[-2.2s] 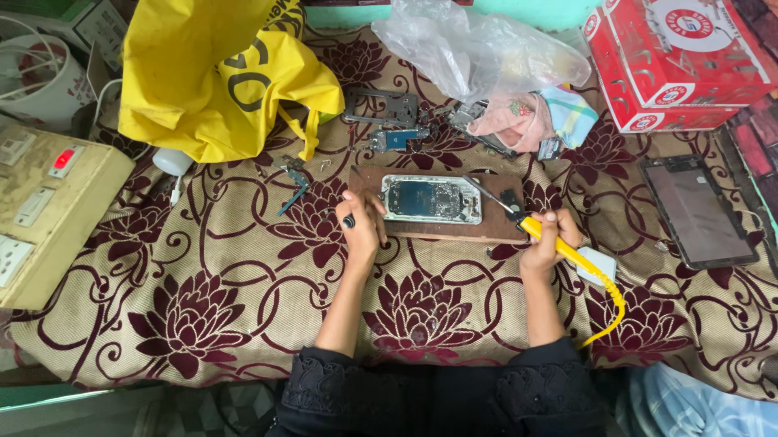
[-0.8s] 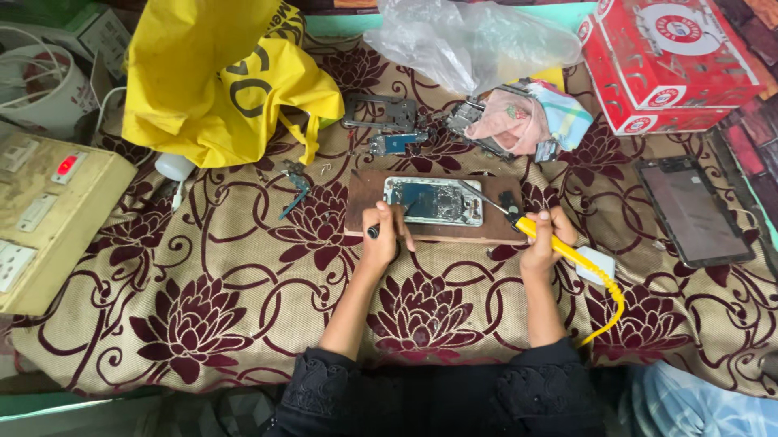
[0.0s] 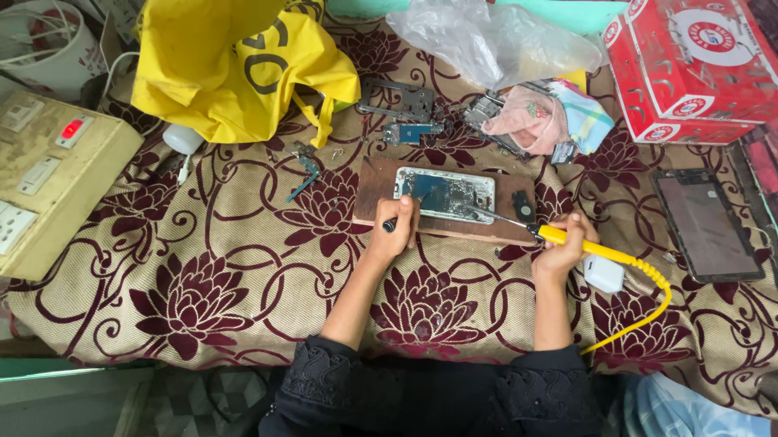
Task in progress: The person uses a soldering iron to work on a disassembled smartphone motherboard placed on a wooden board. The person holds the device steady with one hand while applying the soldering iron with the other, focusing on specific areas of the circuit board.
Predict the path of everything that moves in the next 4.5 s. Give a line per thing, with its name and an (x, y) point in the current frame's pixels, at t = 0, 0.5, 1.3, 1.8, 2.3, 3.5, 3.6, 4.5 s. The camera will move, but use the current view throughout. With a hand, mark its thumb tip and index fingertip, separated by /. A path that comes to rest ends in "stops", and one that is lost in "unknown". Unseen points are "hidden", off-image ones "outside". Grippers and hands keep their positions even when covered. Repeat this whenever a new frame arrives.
yellow soldering iron: (551, 234) (524, 224) (533, 233) (523, 238) stops
left hand: (403, 199)/(410, 233) (416, 197)/(408, 235) (422, 198)/(407, 233) stops
right hand: (579, 216)/(561, 227) (528, 214)/(532, 211) (558, 223)/(538, 230) (537, 223)/(534, 241) (533, 225)/(528, 235) (529, 228)/(529, 237) stops

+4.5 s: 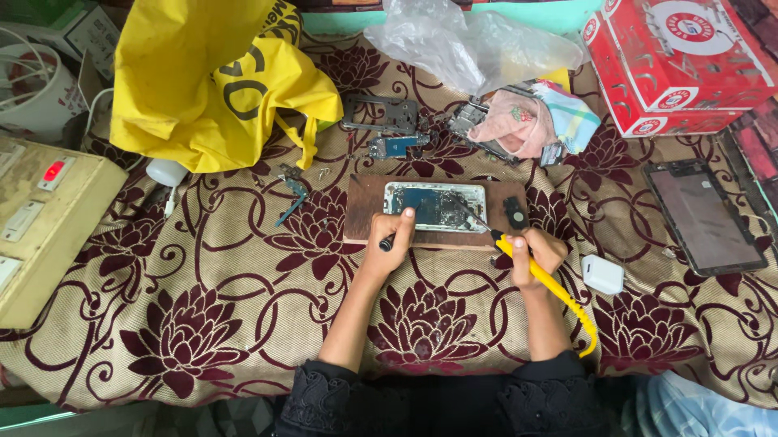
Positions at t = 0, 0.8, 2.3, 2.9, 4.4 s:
yellow soldering iron: (509, 248) (514, 250) (539, 234) (555, 227) (529, 219)
black-capped screwdriver: (388, 242) (386, 243) (368, 244) (352, 235) (360, 240)
left hand: (410, 210)/(400, 245) (409, 213)/(397, 247) (372, 216)/(390, 239) (349, 207)/(377, 236) (365, 211)/(383, 244)
right hand: (520, 237)/(520, 248) (527, 239)/(525, 249) (559, 217)/(550, 233) (576, 215)/(568, 217) (554, 206)/(532, 211)

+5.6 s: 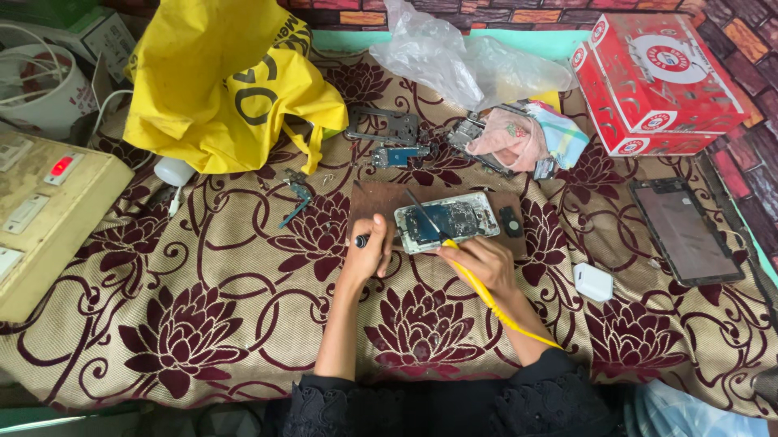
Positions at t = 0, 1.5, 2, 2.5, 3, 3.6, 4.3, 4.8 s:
yellow soldering iron: (452, 250) (505, 231) (514, 220) (508, 225) (505, 228) (512, 232) (480, 242) (437, 246)
black-capped screwdriver: (362, 239) (361, 248) (375, 238) (386, 234) (387, 236) (396, 254) (378, 241) (370, 234)
left hand: (377, 219)/(383, 254) (368, 222)/(385, 253) (383, 210)/(387, 226) (410, 215)/(393, 240) (411, 216)/(395, 240) (411, 231)/(411, 259) (387, 210)/(397, 249) (380, 202)/(395, 240)
right hand: (444, 252)/(442, 249) (500, 227)/(501, 221) (496, 218)/(510, 207) (491, 219)/(502, 210) (487, 221)/(499, 211) (504, 219)/(503, 214) (458, 244)/(466, 231) (433, 250)/(429, 244)

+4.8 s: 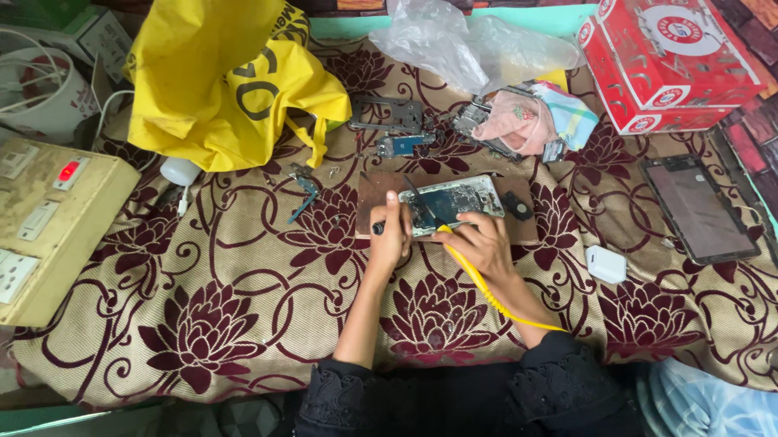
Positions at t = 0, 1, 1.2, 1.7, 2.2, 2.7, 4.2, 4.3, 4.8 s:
yellow soldering iron: (447, 237) (540, 226) (543, 223) (548, 229) (532, 225) (528, 232) (536, 233) stops
black-capped screwdriver: (379, 227) (383, 213) (399, 182) (396, 198) stops
left hand: (388, 195)/(404, 232) (399, 178)/(405, 220) (427, 163)/(418, 208) (414, 168)/(430, 181) (409, 195)/(426, 206) (411, 198)/(420, 211) stops
right hand: (443, 241)/(439, 234) (557, 210)/(546, 222) (560, 210)/(548, 219) (575, 220)/(551, 217) (539, 211)/(537, 219) (540, 217)/(534, 227) (553, 221)/(547, 232) (556, 223)/(552, 238) (553, 228)/(547, 237)

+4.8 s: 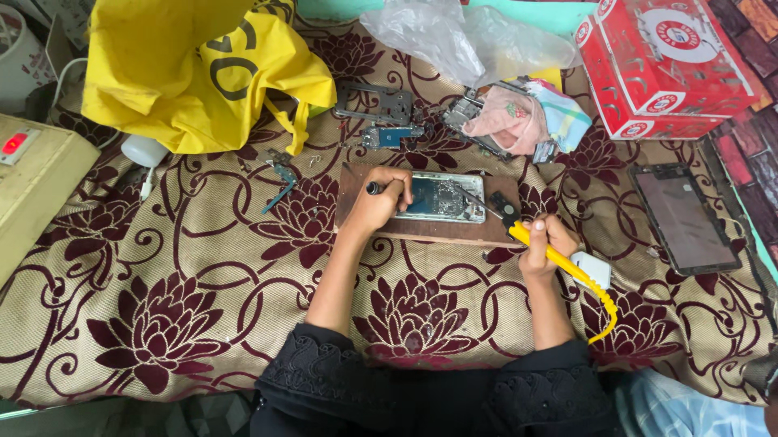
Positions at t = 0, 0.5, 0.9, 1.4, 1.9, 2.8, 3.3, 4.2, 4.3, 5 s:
left hand: (401, 184)/(407, 200) (402, 188)/(404, 203) (403, 189)/(404, 203) (403, 187)/(405, 203) (403, 187)/(405, 203) (404, 187)/(407, 203) (405, 190)/(405, 205) (390, 183)/(396, 196) stops

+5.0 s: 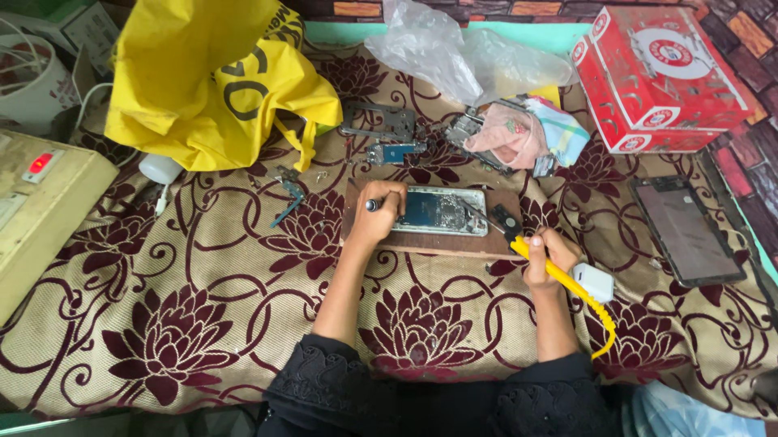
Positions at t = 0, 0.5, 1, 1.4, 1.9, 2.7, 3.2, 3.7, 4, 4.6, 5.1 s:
yellow soldering iron: (524, 248) (543, 241) (541, 237) (538, 240) (532, 243) (539, 239) (533, 241) (531, 242) (528, 243) (526, 247) (533, 246)
right hand: (538, 237)/(535, 244) (569, 223)/(554, 232) (560, 218)/(550, 233) (555, 222)/(549, 241) (550, 228)/(542, 241) (559, 225)/(554, 244) (550, 228)/(543, 241) (546, 228)/(543, 244) (543, 231)/(541, 242) (537, 237)/(538, 246) (548, 235)/(543, 244)

